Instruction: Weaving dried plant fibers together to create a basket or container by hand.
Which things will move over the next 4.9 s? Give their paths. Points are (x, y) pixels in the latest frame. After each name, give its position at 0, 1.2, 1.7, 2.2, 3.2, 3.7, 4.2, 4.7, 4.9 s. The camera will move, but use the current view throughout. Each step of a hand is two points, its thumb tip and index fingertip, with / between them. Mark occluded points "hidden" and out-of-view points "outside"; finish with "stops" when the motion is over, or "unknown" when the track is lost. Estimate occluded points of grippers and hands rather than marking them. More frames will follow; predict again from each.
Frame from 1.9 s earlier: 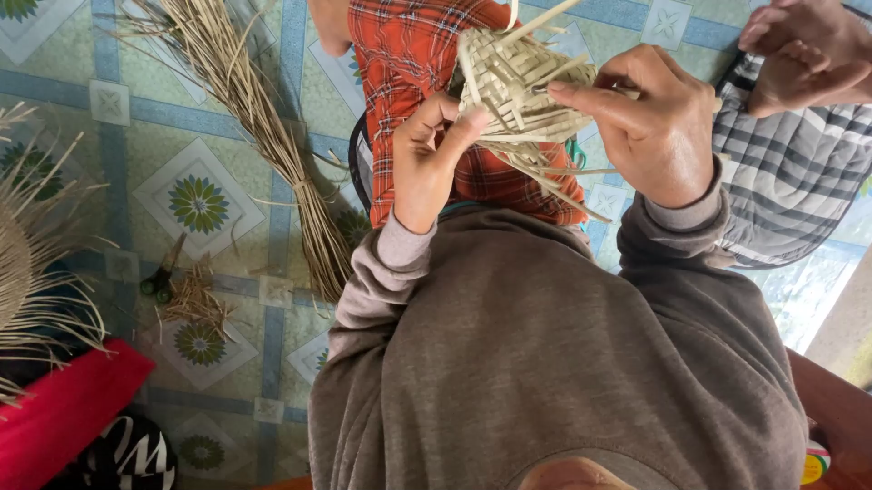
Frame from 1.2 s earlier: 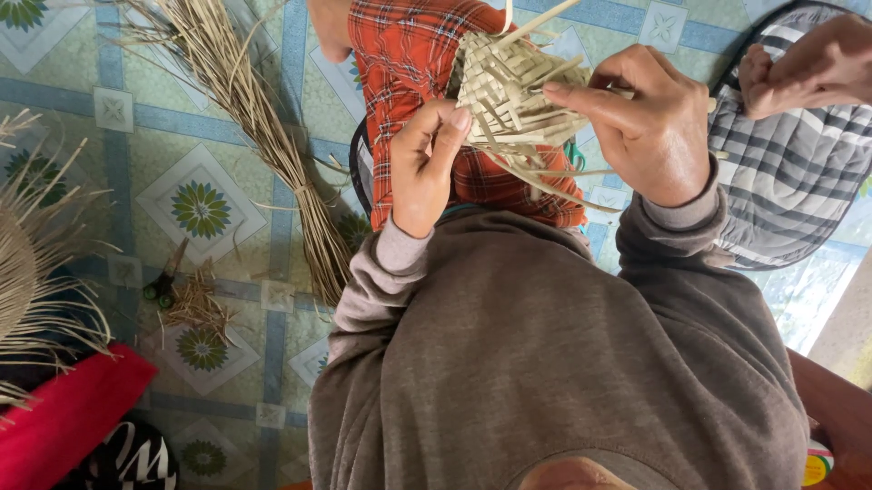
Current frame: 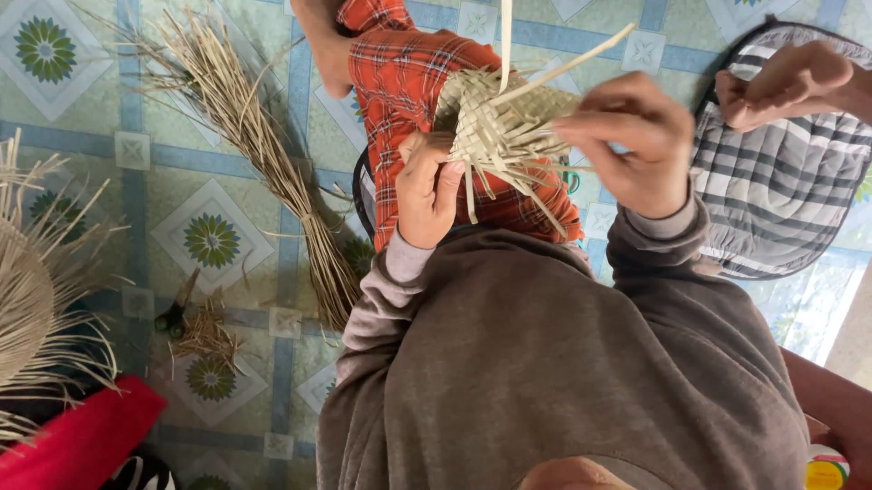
metal weaving tool with wooden handle: hidden (583, 151) (576, 132) (572, 126) hidden hidden (567, 125) stops
left hand: (466, 163)/(461, 162) (466, 128)/(459, 162) (466, 148)/(453, 95) (468, 162)/(472, 115) (482, 182)/(459, 171) (458, 165)/(450, 145) (475, 176)/(470, 196) (472, 167)/(462, 163) (474, 169)/(464, 163)
right hand: (555, 128)/(556, 127) (527, 162)/(513, 157) (536, 132)/(521, 131) (521, 138)/(517, 139) (514, 131)/(524, 130) (513, 130)/(526, 131) (517, 126)/(522, 133) (520, 133)/(523, 134) (516, 141)/(524, 139)

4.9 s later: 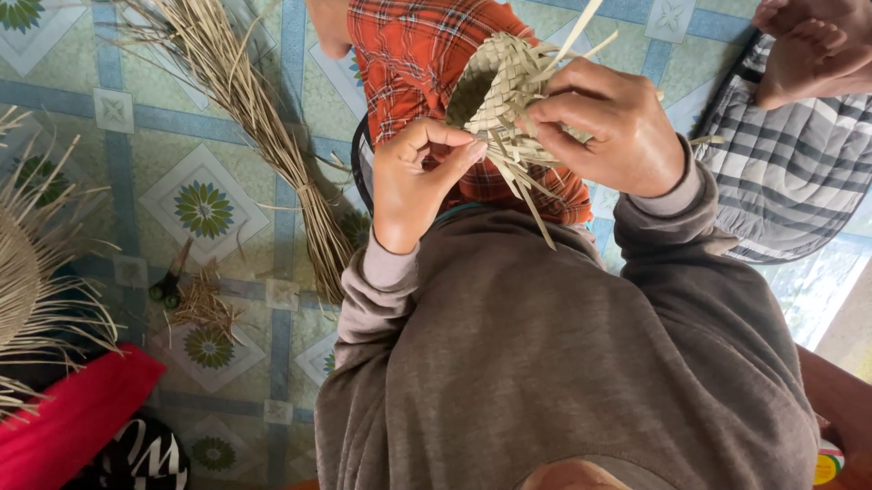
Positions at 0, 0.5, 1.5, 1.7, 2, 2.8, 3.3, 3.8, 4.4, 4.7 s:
small partly woven straw basket: (500, 88) (498, 90) (509, 91) (505, 90) (511, 89) (512, 88) (519, 92) stops
metal weaving tool with wooden handle: (582, 108) (579, 109) (578, 112) (576, 112) (582, 115) (583, 114) (602, 111) (613, 108) (621, 111) (622, 111)
left hand: (481, 151)/(469, 144) (479, 147)/(468, 140) (477, 137)/(467, 112) (479, 135)/(469, 123) (476, 134)/(480, 120) (483, 138)/(480, 110) (471, 129)/(473, 109) (486, 150)/(476, 113) (489, 150)/(481, 120) (486, 122)/(486, 132)
right hand: (527, 119)/(536, 117) (527, 120)/(533, 126) (524, 115)/(534, 121) (533, 115)/(526, 123) (539, 111)/(523, 113) (546, 116)/(525, 111) (556, 107)/(535, 107) (575, 100)/(546, 101) (587, 104)/(556, 106) (588, 105)/(557, 107)

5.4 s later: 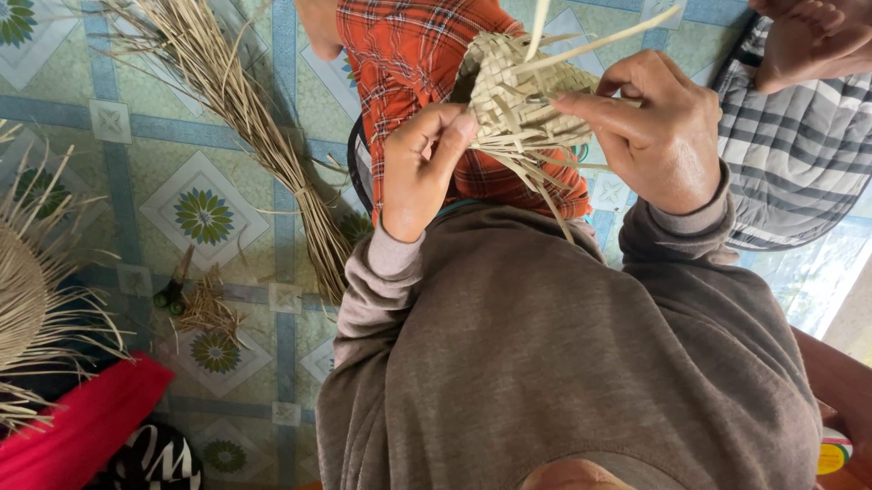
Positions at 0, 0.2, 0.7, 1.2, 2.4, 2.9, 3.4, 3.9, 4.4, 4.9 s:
small partly woven straw basket: (522, 91) (522, 91) (529, 92) (505, 79) (504, 83) (503, 80) (506, 77) (505, 79) (505, 103) (510, 109)
metal weaving tool with wooden handle: (627, 101) (626, 98) (594, 95) (560, 90) (563, 100) (575, 93) (558, 91) (558, 87) (561, 127) (611, 113)
left hand: (472, 126)/(475, 124) (486, 146)/(472, 127) (481, 143)/(474, 121) (475, 136)/(461, 118) (467, 112)/(458, 141) (475, 118)/(456, 135) (448, 110)/(462, 101) (476, 127)/(473, 117) (478, 157)/(467, 130) (476, 158)/(449, 144)
right hand: (591, 93)/(560, 96) (591, 91)/(562, 95) (616, 68)/(617, 57) (517, 93)/(532, 79) (522, 90)/(541, 85) (527, 80)/(549, 77) (521, 102)/(543, 93) (526, 98)/(547, 89) (519, 141)/(533, 120) (552, 123)/(559, 122)

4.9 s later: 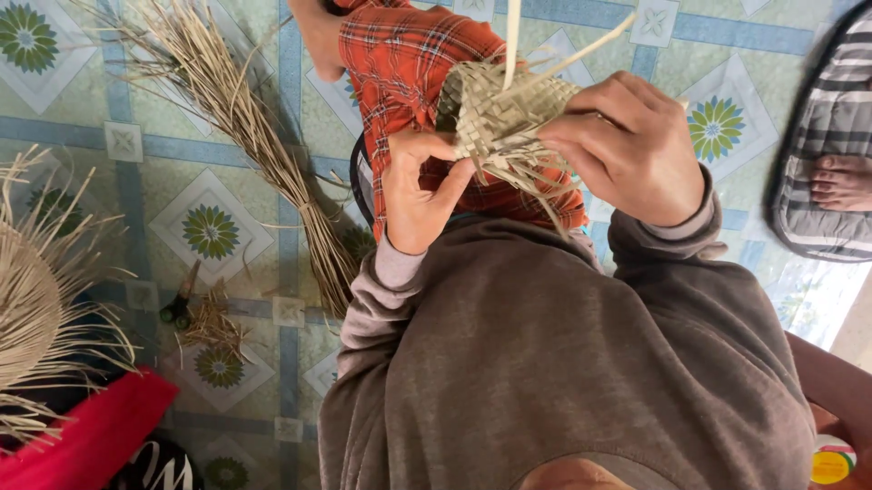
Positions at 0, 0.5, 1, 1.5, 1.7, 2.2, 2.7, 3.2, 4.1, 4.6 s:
small partly woven straw basket: (504, 116) (510, 112) (507, 112) (505, 111) (505, 112) (497, 103) (492, 95) stops
metal weaving tool with wooden handle: (599, 118) (599, 116) (598, 113) (597, 110) (596, 101) (589, 101) hidden hidden hidden hidden
left hand: (472, 163)/(447, 149) (491, 161)/(489, 136) (481, 163)/(455, 115) (482, 162)/(462, 127) (481, 163)/(474, 123) (480, 151)/(477, 123) (493, 155)/(488, 153) (461, 154)/(429, 134) (462, 157)/(452, 151) (464, 156)/(454, 145)
right hand: (544, 129)/(550, 127) (557, 130)/(561, 132) (553, 116)/(547, 122) (547, 111)/(544, 117) (541, 119)/(539, 120) (528, 118)/(528, 115) (521, 116)/(519, 116) (515, 118)/(516, 117) (509, 120)/(509, 117) (508, 124)/(514, 120)

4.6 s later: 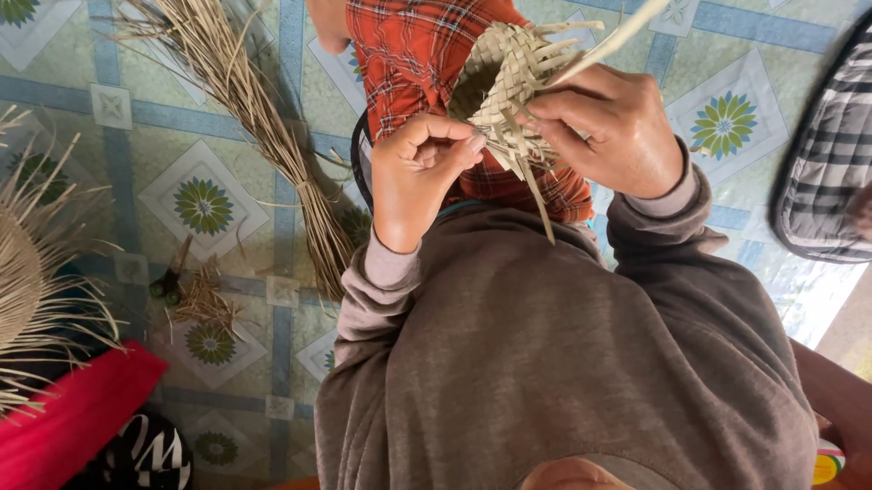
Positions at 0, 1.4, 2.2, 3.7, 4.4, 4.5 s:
left hand: (478, 147)/(468, 134) (486, 146)/(485, 130) (482, 138)/(463, 113) (500, 149)/(466, 79) (499, 146)/(468, 85) (498, 149)/(471, 92)
right hand: (526, 114)/(533, 110) (532, 110)/(540, 113) (552, 111)/(532, 109) stops

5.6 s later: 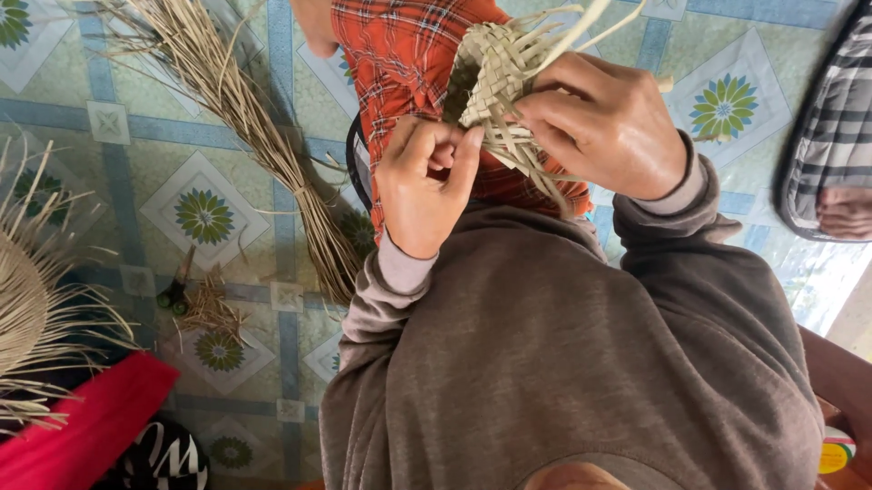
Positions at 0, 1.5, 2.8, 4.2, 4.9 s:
left hand: (478, 133)/(458, 147) (468, 143)/(454, 125) (489, 178)/(479, 174) (474, 138)/(463, 129) (476, 130)/(466, 124)

